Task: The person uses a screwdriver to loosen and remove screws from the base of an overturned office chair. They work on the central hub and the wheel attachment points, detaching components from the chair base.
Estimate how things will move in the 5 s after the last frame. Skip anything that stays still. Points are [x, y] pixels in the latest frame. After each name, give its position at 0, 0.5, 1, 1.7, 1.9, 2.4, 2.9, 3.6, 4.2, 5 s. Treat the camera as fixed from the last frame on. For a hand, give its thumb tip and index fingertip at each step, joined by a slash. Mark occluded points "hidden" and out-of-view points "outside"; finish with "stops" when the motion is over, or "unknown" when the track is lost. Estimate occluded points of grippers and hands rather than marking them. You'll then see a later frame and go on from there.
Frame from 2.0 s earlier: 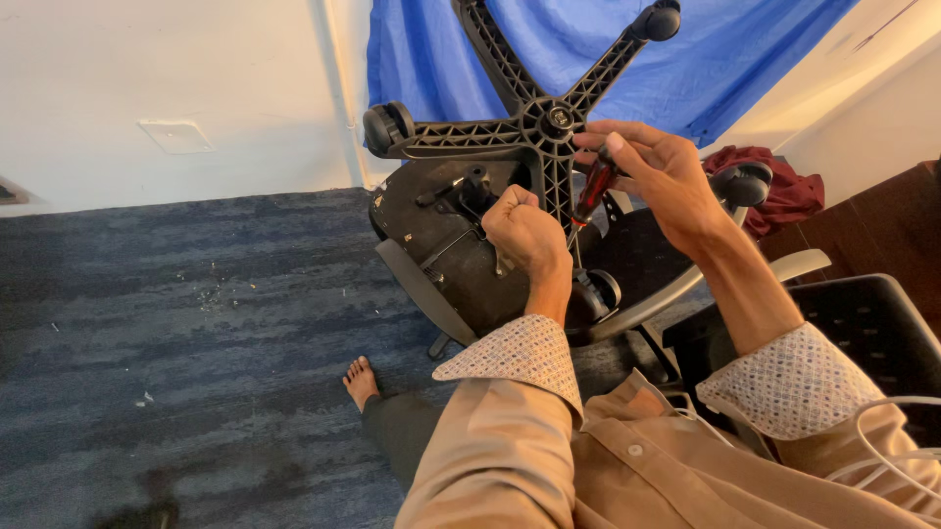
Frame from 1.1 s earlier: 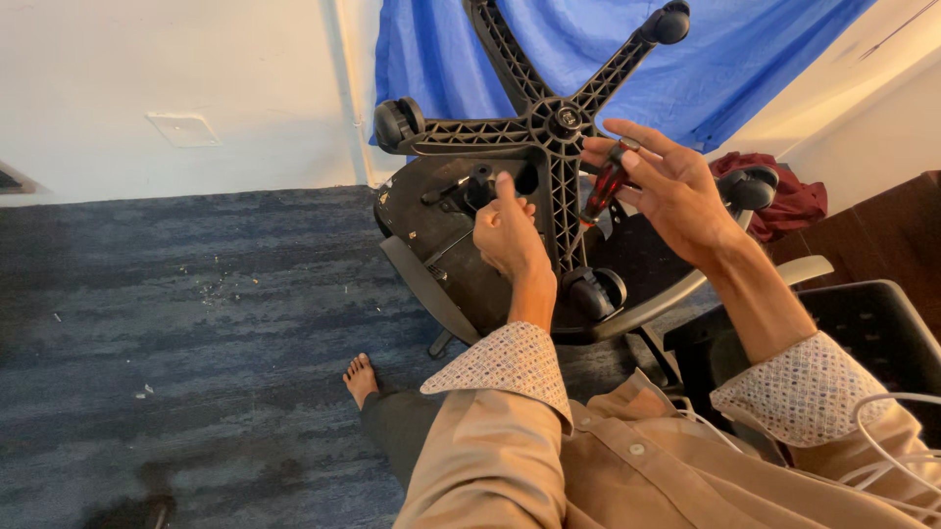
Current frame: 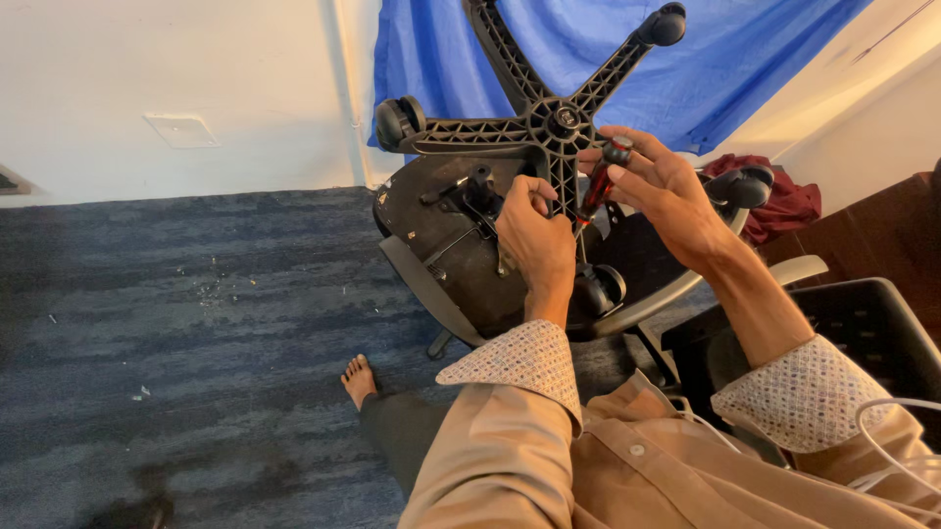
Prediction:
left hand: [553, 218]/[550, 202] [548, 213]/[557, 200] [634, 224]/[598, 199] [618, 202]/[596, 189] [607, 202]/[598, 200] [613, 201]/[599, 189] [614, 203]/[604, 191] [617, 201]/[596, 179] [625, 207]/[600, 191] [621, 205]/[598, 196]
right hand: [615, 173]/[604, 135] [595, 159]/[590, 150] [582, 176]/[597, 171] [587, 167]/[603, 157] [616, 176]/[605, 141] [620, 174]/[610, 140] [622, 173]/[615, 139] [614, 178]/[617, 142] [609, 174]/[621, 147] [603, 177]/[627, 147]

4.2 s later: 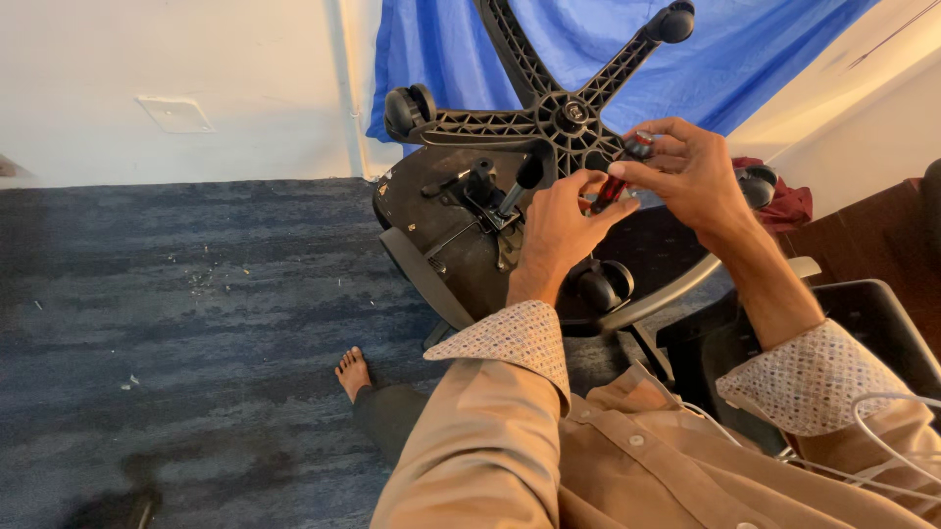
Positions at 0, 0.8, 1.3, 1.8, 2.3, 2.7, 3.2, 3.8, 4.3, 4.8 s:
red and black screwdriver: [612, 188] [608, 185] [610, 185] [643, 169] [675, 197] [652, 215] [642, 197] [675, 216] [646, 261] [623, 284]
left hand: [630, 200]/[604, 183] [626, 197]/[602, 187] [619, 200]/[607, 188] [624, 277]/[592, 248] [603, 294]/[587, 252] [608, 279]/[581, 241] [622, 227]/[615, 211] [670, 240]/[657, 229] [615, 257]/[605, 276] [589, 255]/[604, 252]
right hand: [616, 165]/[628, 138] [608, 168]/[633, 138] [610, 169]/[636, 142] [657, 146]/[666, 107] [699, 174]/[716, 123] [643, 212]/[683, 174] [662, 202]/[662, 136] [672, 220]/[682, 196] [647, 270]/[641, 248] [624, 262]/[626, 318]

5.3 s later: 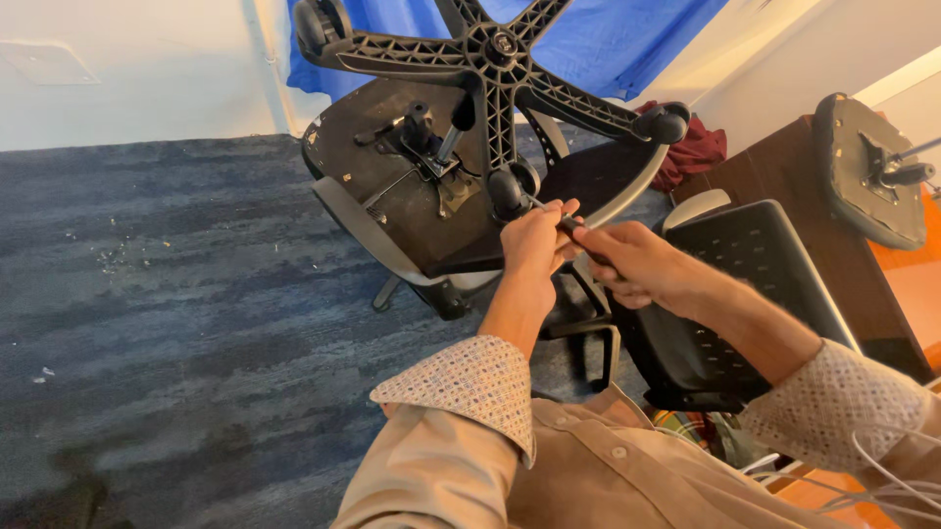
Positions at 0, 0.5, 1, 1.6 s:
red and black screwdriver: [576, 235] [572, 227] [574, 220] [564, 216]
left hand: [560, 202]/[566, 199] [569, 199]/[560, 226] [552, 195]/[561, 199] [545, 185]/[555, 192]
right hand: [581, 231]/[592, 265] [579, 233]/[595, 245] [582, 207]/[574, 237] [579, 213]/[572, 247]

